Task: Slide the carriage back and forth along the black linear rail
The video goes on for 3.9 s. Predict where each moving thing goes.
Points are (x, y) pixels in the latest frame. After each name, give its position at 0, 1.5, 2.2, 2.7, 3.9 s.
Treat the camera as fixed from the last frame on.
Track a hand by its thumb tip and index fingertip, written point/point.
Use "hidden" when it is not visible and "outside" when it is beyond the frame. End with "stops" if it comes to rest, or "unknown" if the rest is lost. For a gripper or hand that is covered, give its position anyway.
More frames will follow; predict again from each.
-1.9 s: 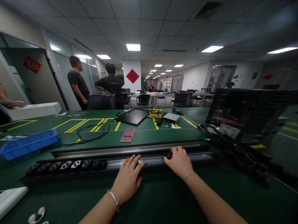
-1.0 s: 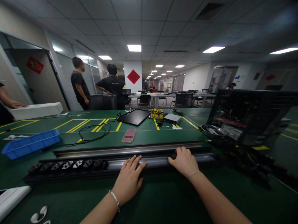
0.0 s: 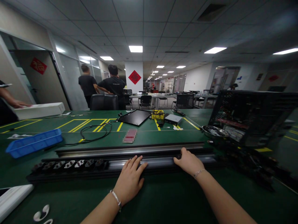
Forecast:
black carriage block: (180, 156) (181, 155) (184, 155) (184, 155) (189, 158)
left hand: (138, 178)/(148, 164) (138, 178)/(148, 164) (139, 178)/(148, 164) (138, 178)/(148, 164) (138, 174)/(140, 160)
right hand: (175, 158)/(181, 155) (177, 157)/(181, 156) (180, 158)/(182, 155) (180, 158)/(182, 155) (184, 158)/(187, 154)

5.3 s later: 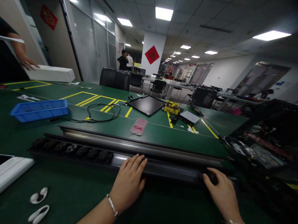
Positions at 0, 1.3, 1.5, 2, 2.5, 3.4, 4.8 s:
black carriage block: (212, 178) (216, 178) (216, 177) (218, 178) (220, 179) (226, 179) (233, 181)
right hand: (204, 174)/(207, 170) (209, 174)/(212, 169) (210, 174)/(213, 168) (211, 175)/(214, 168) (213, 174)/(217, 169) (216, 174)/(221, 173) (224, 175)/(227, 173)

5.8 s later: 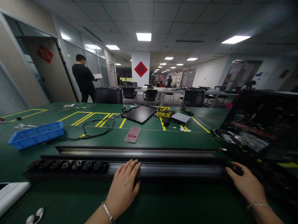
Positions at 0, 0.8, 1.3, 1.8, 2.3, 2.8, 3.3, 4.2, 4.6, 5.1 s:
black carriage block: (98, 166) (98, 166) (98, 166) (98, 166) (92, 166) (102, 166) (111, 167) (120, 166) (121, 167) (122, 167)
left hand: (135, 179)/(141, 164) (134, 179)/(141, 164) (135, 180)/(141, 164) (141, 180)/(141, 164) (102, 165)/(98, 164) (111, 167)/(108, 165) (113, 175)/(108, 160) (117, 179)/(116, 162) (117, 180)/(118, 162) (118, 179)/(119, 162)
right hand: (227, 164)/(231, 164) (234, 163)/(238, 166) unknown

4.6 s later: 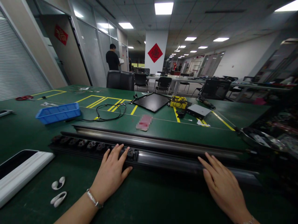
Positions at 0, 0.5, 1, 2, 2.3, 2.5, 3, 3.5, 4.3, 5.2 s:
black carriage block: (132, 154) (133, 154) (134, 154) (137, 155) (138, 155) (138, 155) (139, 155) (141, 156) (145, 155) (146, 157)
left hand: (128, 165)/(129, 149) (128, 164)/(130, 149) (131, 166)/(132, 150) (130, 167)/(133, 151) (130, 167)/(134, 152) (130, 167)/(135, 153) (129, 167)/(135, 153) (133, 171)/(138, 154) (134, 171)/(140, 155) (138, 173)/(144, 156)
right hand: (205, 170)/(199, 157) (204, 170)/(199, 157) (204, 170)/(198, 157) (204, 170)/(199, 157) (204, 170)/(199, 157) (204, 170)/(198, 157) (203, 170)/(199, 157) (204, 170)/(199, 157) (203, 170)/(198, 157) (196, 179)/(191, 165)

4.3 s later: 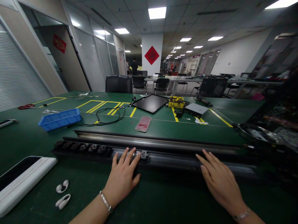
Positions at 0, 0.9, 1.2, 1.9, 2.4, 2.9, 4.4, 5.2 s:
black carriage block: (144, 156) (146, 157) (149, 157) (150, 157) (154, 158) (157, 156) (161, 157) (164, 158)
left hand: (135, 171)/(140, 155) (138, 173)/(144, 156) (140, 171)/(146, 156) (145, 170)/(147, 157) (146, 170)/(150, 157) (145, 169)/(150, 155) (143, 169)/(149, 158) (142, 169)/(148, 158)
right hand: (202, 167)/(197, 154) (195, 176)/(190, 162) (195, 175)/(190, 163) (195, 173)/(190, 163) (193, 173)/(189, 160) (156, 157)/(159, 149) (159, 158)/(160, 156) (162, 158)/(162, 157)

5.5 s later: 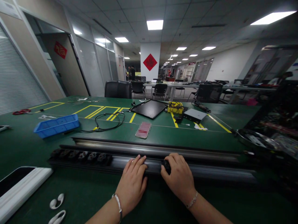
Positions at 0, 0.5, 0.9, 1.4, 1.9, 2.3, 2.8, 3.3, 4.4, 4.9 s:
black carriage block: (167, 165) (173, 159) (177, 159) (181, 159) (184, 159) (184, 159) (185, 159) (188, 159) (191, 159) (193, 159)
left hand: (143, 176)/(149, 168) (143, 176)/(149, 161) (143, 177)/(149, 162) stops
right hand: (164, 165)/(165, 163) (171, 158)/(172, 156) (174, 159)/(177, 156) (178, 159)/(178, 156) (180, 159)/(183, 156) (180, 159)/(185, 158) (182, 159)/(185, 157) (183, 159)/(187, 157) (185, 160)/(190, 158) (187, 160)/(192, 158)

